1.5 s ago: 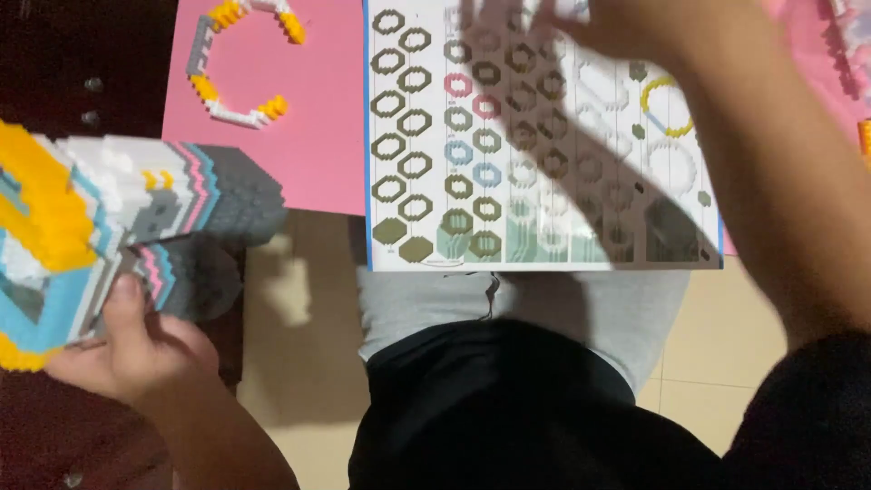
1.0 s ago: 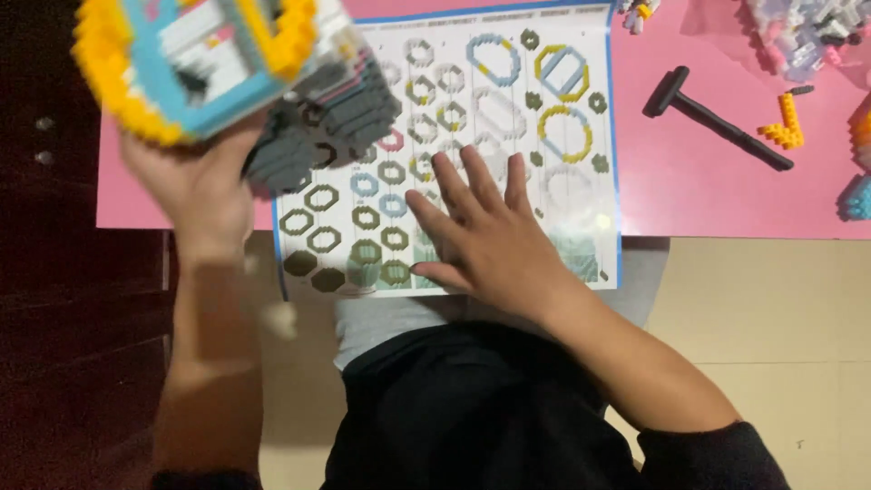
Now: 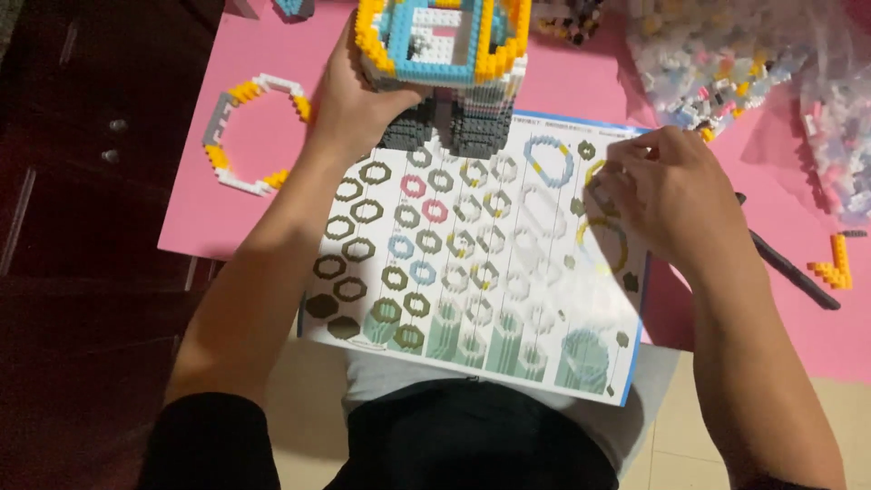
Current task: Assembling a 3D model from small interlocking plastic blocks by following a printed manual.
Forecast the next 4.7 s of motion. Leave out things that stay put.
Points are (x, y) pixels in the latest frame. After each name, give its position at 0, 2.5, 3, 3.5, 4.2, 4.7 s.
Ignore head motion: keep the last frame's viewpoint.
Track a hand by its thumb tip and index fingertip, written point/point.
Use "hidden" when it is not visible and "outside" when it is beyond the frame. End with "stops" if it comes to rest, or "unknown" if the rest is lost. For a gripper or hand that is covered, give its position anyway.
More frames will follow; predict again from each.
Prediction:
grey and white block model legs: (449, 116) (455, 114) (434, 130) (439, 127) (448, 123) (470, 150)
yellow, blue and white block model body section: (442, 38) (424, 59) hidden hidden (441, 57) (479, 76)
printed instruction sheet: (476, 252) (475, 231) (475, 231) (475, 231) (483, 247) (485, 236)
left hand: (431, 90)/(393, 18) (427, 79)/(383, 28) (427, 125)/(411, 100) unknown
right hand: (615, 173)/(611, 162) (674, 135)/(666, 107) unknown

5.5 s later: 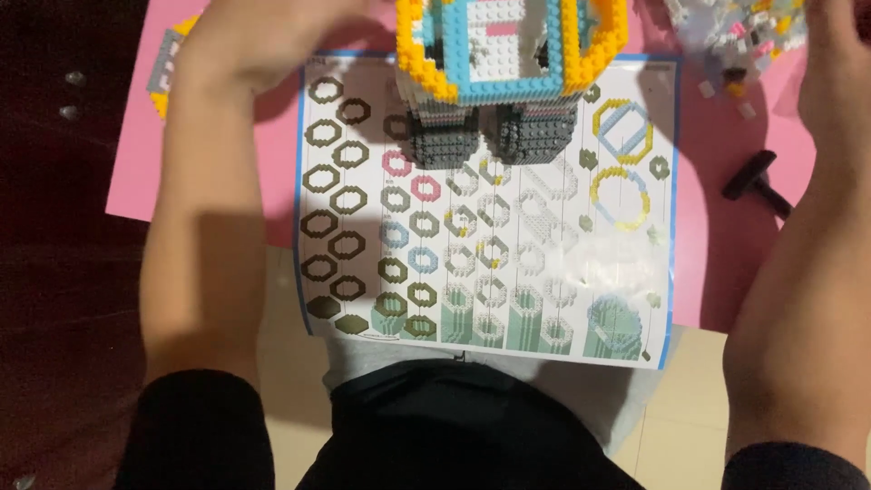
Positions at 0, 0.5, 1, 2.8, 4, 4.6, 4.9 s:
grey and white block model legs: (490, 131) (476, 126) (475, 96) (415, 36) (454, 38) (461, 43) (474, 81)
yellow, blue and white block model body section: (510, 44) (457, 59) (486, 2) hidden outside outside outside
left hand: (356, 84)/outside (348, 92)/(409, 12) (426, 53)/(417, 1) (435, 5)/outside outside outside (480, 45)/(411, 31)

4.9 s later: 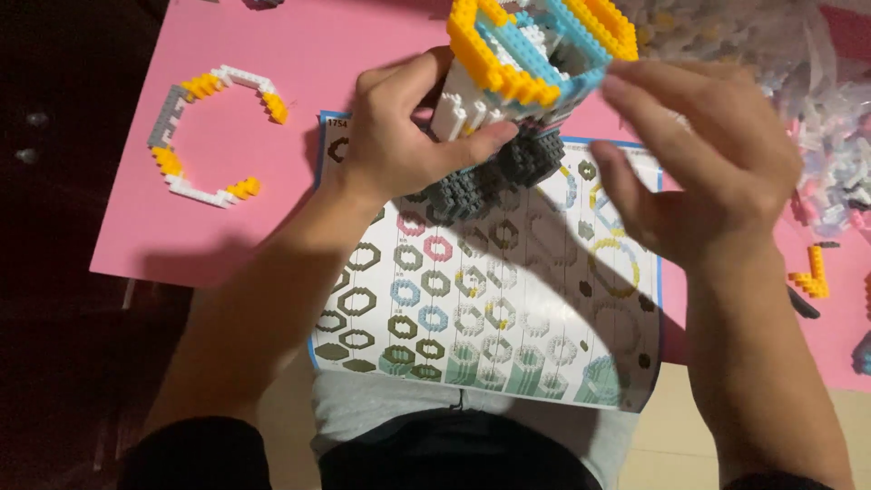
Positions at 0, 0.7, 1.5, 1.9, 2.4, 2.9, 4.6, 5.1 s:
grey and white block model legs: (493, 150) (463, 159) (464, 157) (461, 156) (482, 132) (492, 128) hidden hidden
yellow, blue and white block model body section: (542, 48) (535, 53) (533, 52) (534, 47) (549, 22) (736, 26) hidden hidden
left hand: (509, 126)/(444, 105) (514, 141)/(456, 107) (510, 132)/(469, 86) (509, 134)/(467, 95) (502, 132)/(480, 74) (482, 134)/(489, 60) unknown
right hand: (615, 119)/(617, 81) (536, 103)/(533, 93) (548, 89)/(541, 82) (550, 89)/(547, 83) (635, 15)/(625, 20) outside unknown

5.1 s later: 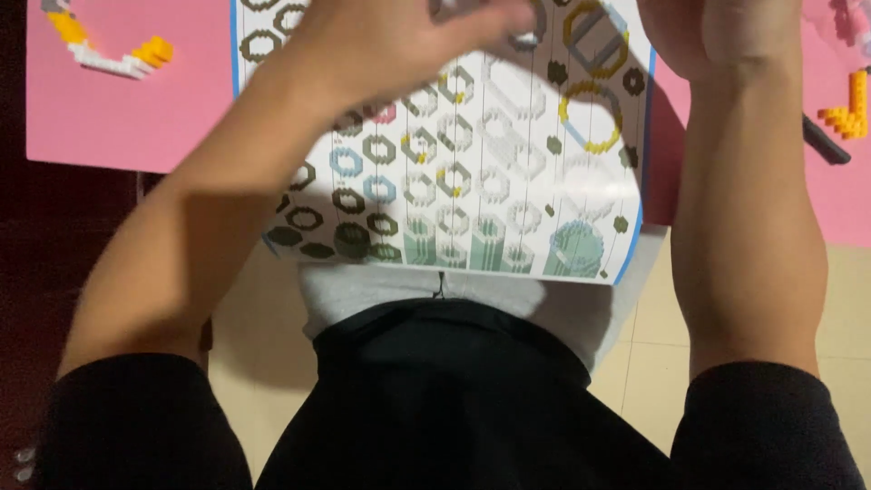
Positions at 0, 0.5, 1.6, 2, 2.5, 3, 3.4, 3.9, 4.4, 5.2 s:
yellow, blue and white block model body section: hidden (557, 3) outside outside (584, 22) (575, 35) (574, 29) (578, 17) (589, 35) (569, 5)
left hand: (505, 0)/(463, 12) (551, 35)/outside (547, 71)/outside (558, 42)/outside (527, 13)/outside (502, 22)/(511, 19) (490, 24)/(512, 13) (537, 8)/outside (515, 3)/outside outside

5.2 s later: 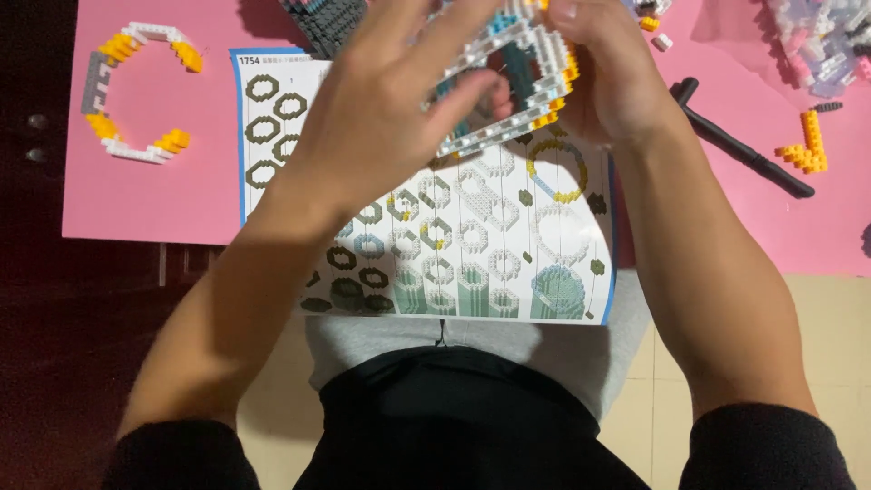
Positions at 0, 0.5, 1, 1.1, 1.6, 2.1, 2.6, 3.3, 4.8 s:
yellow, blue and white block model body section: (501, 75) (498, 40) (500, 35) (500, 35) (498, 36) (506, 33) (504, 34) (495, 30) (498, 18)
left hand: (485, 68)/(498, 6) (443, 59)/(418, 30) (439, 54)/(421, 31) (437, 53)/(420, 29) (432, 45)/(408, 2) (459, 52)/(448, 44) (450, 45)/(438, 30) (482, 49)/(480, 50) (461, 57)/(472, 28)
right hand: (546, 23)/(494, 44) (577, 2)/(566, 59) outside/(550, 39) outside/(529, 24) (573, 1)/(535, 37) (557, 45)/(546, 45) (568, 40)/outside (549, 47)/outside (562, 29)/outside

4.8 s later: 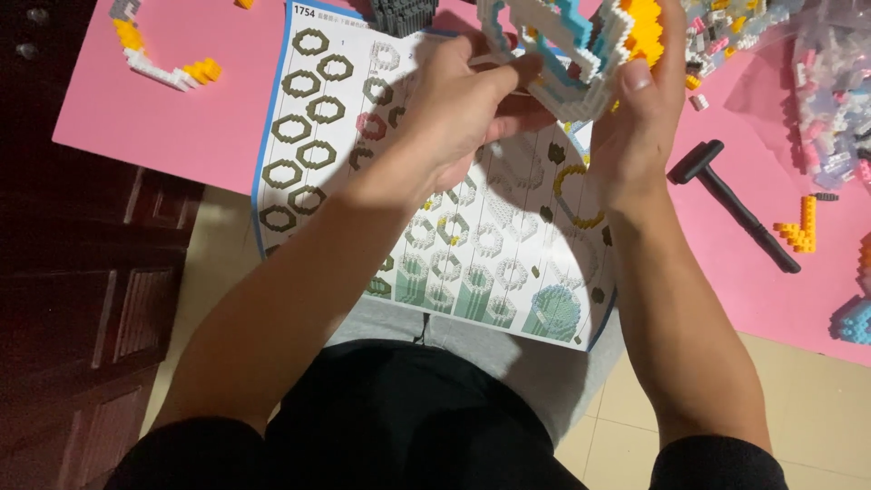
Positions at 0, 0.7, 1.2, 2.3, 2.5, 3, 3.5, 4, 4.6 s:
yellow, blue and white block model body section: (572, 48) (581, 42) (600, 26) (601, 20) (601, 12) (589, 6) (569, 13) (563, 15) (555, 23)
left hand: (523, 74)/(540, 50) (519, 86)/(526, 58) (534, 61)/(518, 20) (621, 125)/(597, 66) (604, 117)/(584, 67) (581, 114)/(572, 50) (561, 117)/(553, 60) stops
right hand: (637, 75)/outside (648, 77)/outside (658, 65)/outside (671, 64)/outside (661, 63)/outside (607, 72)/(592, 55) (583, 72)/(564, 50) (585, 70)/(567, 55) (589, 63)/(575, 65)

